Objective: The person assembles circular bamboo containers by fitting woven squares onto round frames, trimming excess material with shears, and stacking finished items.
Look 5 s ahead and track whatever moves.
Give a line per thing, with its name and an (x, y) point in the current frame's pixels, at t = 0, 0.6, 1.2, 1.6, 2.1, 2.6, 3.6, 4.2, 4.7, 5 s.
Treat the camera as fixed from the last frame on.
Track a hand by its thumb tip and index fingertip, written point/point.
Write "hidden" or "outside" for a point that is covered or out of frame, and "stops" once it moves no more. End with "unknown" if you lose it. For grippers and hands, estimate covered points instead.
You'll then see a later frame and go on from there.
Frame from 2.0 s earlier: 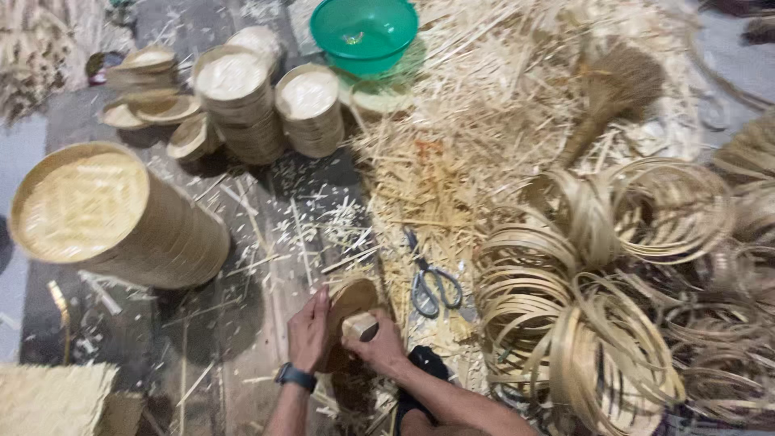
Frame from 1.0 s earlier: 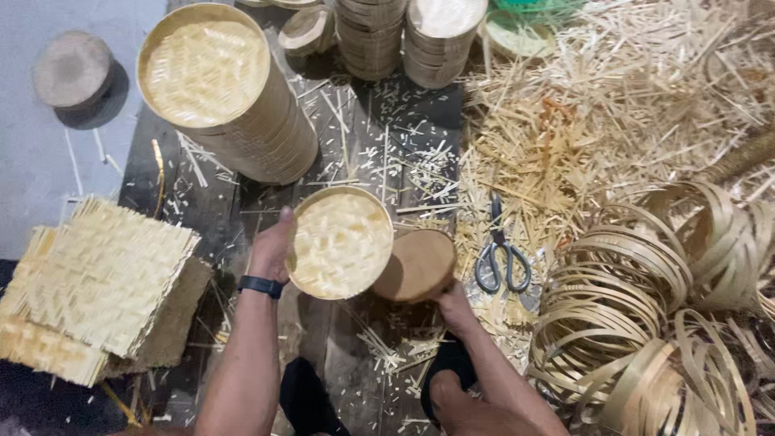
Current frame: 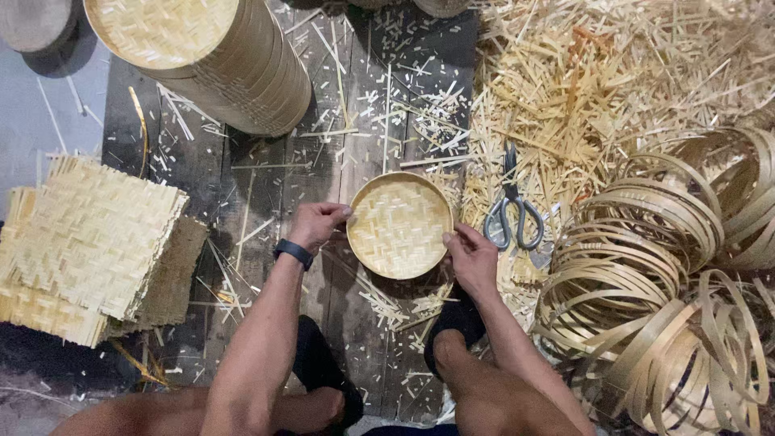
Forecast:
round woven bamboo tray: (400, 225) (399, 227) (397, 228) (387, 228) (385, 236) (393, 225) (392, 223) outside outside outside
left hand: (346, 213)/(348, 211) (342, 220)/(340, 215) (342, 219)/(342, 211) (328, 222)/(336, 220) (331, 213)/(337, 210) (345, 234)/(342, 229) (370, 277)/(394, 260) (162, 34)/(183, 20) (171, 49)/(185, 20) (181, 145)/(125, 97)
right hand: (446, 238)/(450, 226) (442, 243)/(446, 232) (442, 245)/(444, 235) (430, 254)/(437, 243) (429, 261)/(436, 251) (438, 245)/(443, 235) (452, 253)/(448, 255) (449, 256)/(445, 257) (445, 254)/(444, 253) (444, 251)/(441, 251)

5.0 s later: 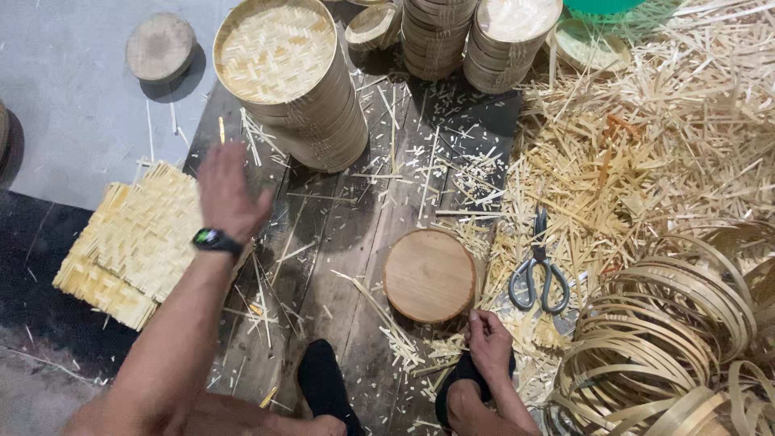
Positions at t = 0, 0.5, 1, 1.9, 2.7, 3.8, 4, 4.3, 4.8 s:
woven bamboo square: (151, 230) (170, 229) (164, 228) (302, 237) (436, 290) (434, 284) (434, 282) (436, 277) (441, 284)
left hand: (268, 186)/(239, 146) (209, 265)/(182, 257) (205, 258)/(187, 257) (287, 301)/(302, 275) (390, 285)/(383, 282) (420, 333)/(419, 335) (420, 337)/(423, 336) (427, 331)/(429, 334) (499, 343)/(501, 356)
right hand: (472, 315)/(469, 315) (472, 316)/(469, 317) (475, 318)/(473, 318) (484, 311)/(478, 315) (474, 298)/(485, 298) (478, 302)/(489, 300) (481, 299)/(490, 295) (699, 373)/(715, 369) outside

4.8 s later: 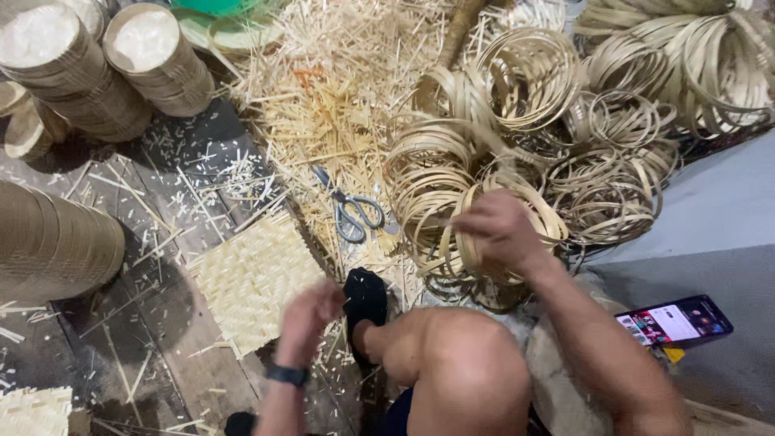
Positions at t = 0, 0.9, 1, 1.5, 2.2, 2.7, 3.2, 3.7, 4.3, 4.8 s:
woven bamboo square: (257, 281) (257, 281) (257, 281) (257, 281) (257, 281) (257, 281) (257, 281) (257, 281) (257, 281) (241, 255)
bamboo rim hoop: (466, 248) (299, 361) (302, 355) (227, 279) (237, 289) (247, 267) (262, 277) (264, 272) (266, 276) (253, 271)
left hand: (319, 282)/(332, 289) (183, 269)/(220, 311) (174, 275)/(206, 324) (149, 275)/(168, 280) (137, 253)/(144, 282) (170, 276)/(174, 279) (223, 301)/(214, 301) (226, 299)/(217, 297) (228, 303)/(219, 302) (234, 245)/(221, 236)
right hand: (463, 223)/(455, 226) (215, 328)/(226, 309) (210, 331)/(223, 311) (227, 210)/(233, 197) (262, 192)/(275, 220) (284, 227)/(288, 219) (298, 250)/(301, 240) (299, 242)/(300, 236) (302, 245)/(306, 240) (260, 324)/(240, 275)

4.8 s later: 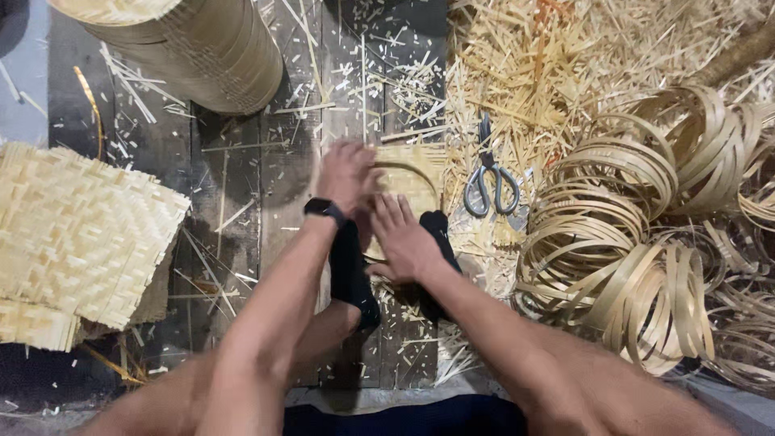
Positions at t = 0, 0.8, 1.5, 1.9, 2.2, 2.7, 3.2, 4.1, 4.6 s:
round wooden mold with block handle: hidden hidden hidden hidden hidden hidden (406, 181) (391, 207) (395, 208)
woven bamboo square: (394, 194) (396, 205) (393, 206) (394, 207) (382, 210) (382, 214) (411, 210) (401, 158) (402, 158)
bamboo rim hoop: (387, 211) (395, 210) (391, 211) (390, 210) (381, 215) (382, 216) (405, 188) (391, 207) (395, 208)
dark metal shears: (488, 168) (488, 168) (488, 168) (488, 168) (488, 168) (488, 168) (488, 168) (481, 213) (452, 200)
left hand: (381, 175)/(373, 158) (391, 157)/(390, 160) (388, 161)/(379, 170) (369, 159)/(351, 145) (340, 197)/(337, 199) (342, 198)/(343, 205) (397, 218)/(399, 211) (401, 219)/(397, 177) (405, 223)/(398, 179)
right hand: (373, 265)/(378, 209) (410, 160)/(407, 160) (411, 152)/(411, 180) (372, 154)/(375, 162) (348, 173)/(368, 173) (364, 155)/(375, 161) (517, 207)/(524, 204) (461, 231)/(472, 238) (467, 216)/(477, 208)

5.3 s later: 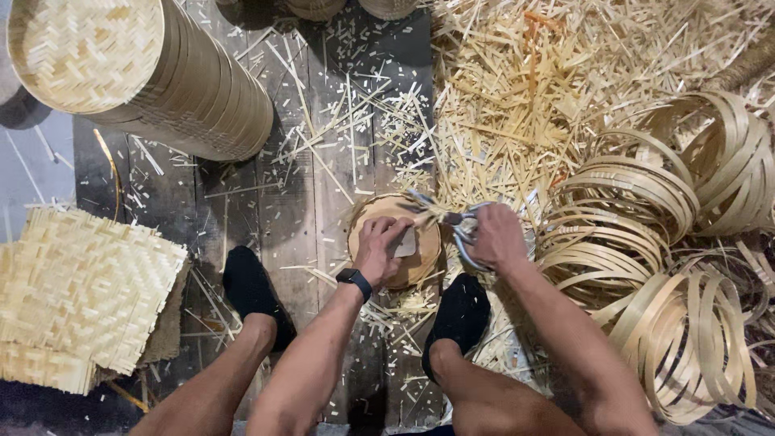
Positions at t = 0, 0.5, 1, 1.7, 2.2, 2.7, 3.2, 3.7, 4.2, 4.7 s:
woven bamboo square: (366, 201) (375, 204) (341, 228) (364, 194) (344, 229) (360, 208) (375, 207) hidden hidden hidden
dark metal shears: (453, 220) (449, 220) (448, 216) (453, 219) (452, 219) (452, 220) (450, 225) (450, 223) (443, 227) (493, 199)
left hand: (394, 259)/(409, 222) (404, 269)/(417, 235) (406, 260)/(392, 210) (397, 252)/(374, 210) (391, 266)/(390, 220) (391, 273)/(406, 232) (408, 263)/(382, 220) (397, 276)/(408, 232) (404, 270)/(408, 227) (395, 235)/(383, 217)
right hand: (467, 235)/(484, 222) (467, 236)/(483, 221) (468, 229)/(479, 223) (464, 233)/(482, 215) (465, 232)/(481, 216) (465, 231)/(480, 224) (465, 235)/(484, 225) (461, 235)/(480, 226) (456, 241)/(475, 227) (478, 225)/(515, 210)

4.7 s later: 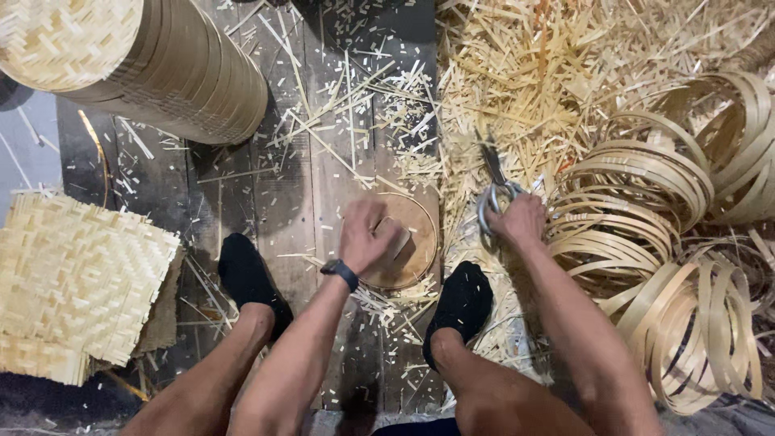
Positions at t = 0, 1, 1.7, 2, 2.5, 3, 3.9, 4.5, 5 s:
round wooden mold with block handle: (396, 241) (406, 250) (402, 243) (401, 249) (390, 227) (394, 223) (418, 193) (431, 228) (419, 232)
woven bamboo square: hidden hidden hidden hidden hidden hidden hidden (389, 211) (316, 214)
bamboo rim hoop: (394, 241) (406, 250) (402, 243) (401, 249) (390, 227) (394, 223) (414, 187) (391, 208) (316, 214)
left hand: (397, 221)/(384, 203) (377, 207)/(373, 195) (352, 222)/(358, 216) (380, 266)/(383, 266) (383, 262)/(384, 255) (377, 254)/(375, 256) (387, 178)/(388, 175) (350, 179)/(356, 170) (239, 174)/(263, 193)
right hand: (481, 211)/(520, 195) (440, 243)/(448, 239) (445, 250)/(440, 255) (435, 259)/(434, 268) (425, 254)/(423, 260) (427, 246)/(436, 245) (407, 214)/(429, 208) (462, 243)/(443, 214) (446, 250)/(438, 241)

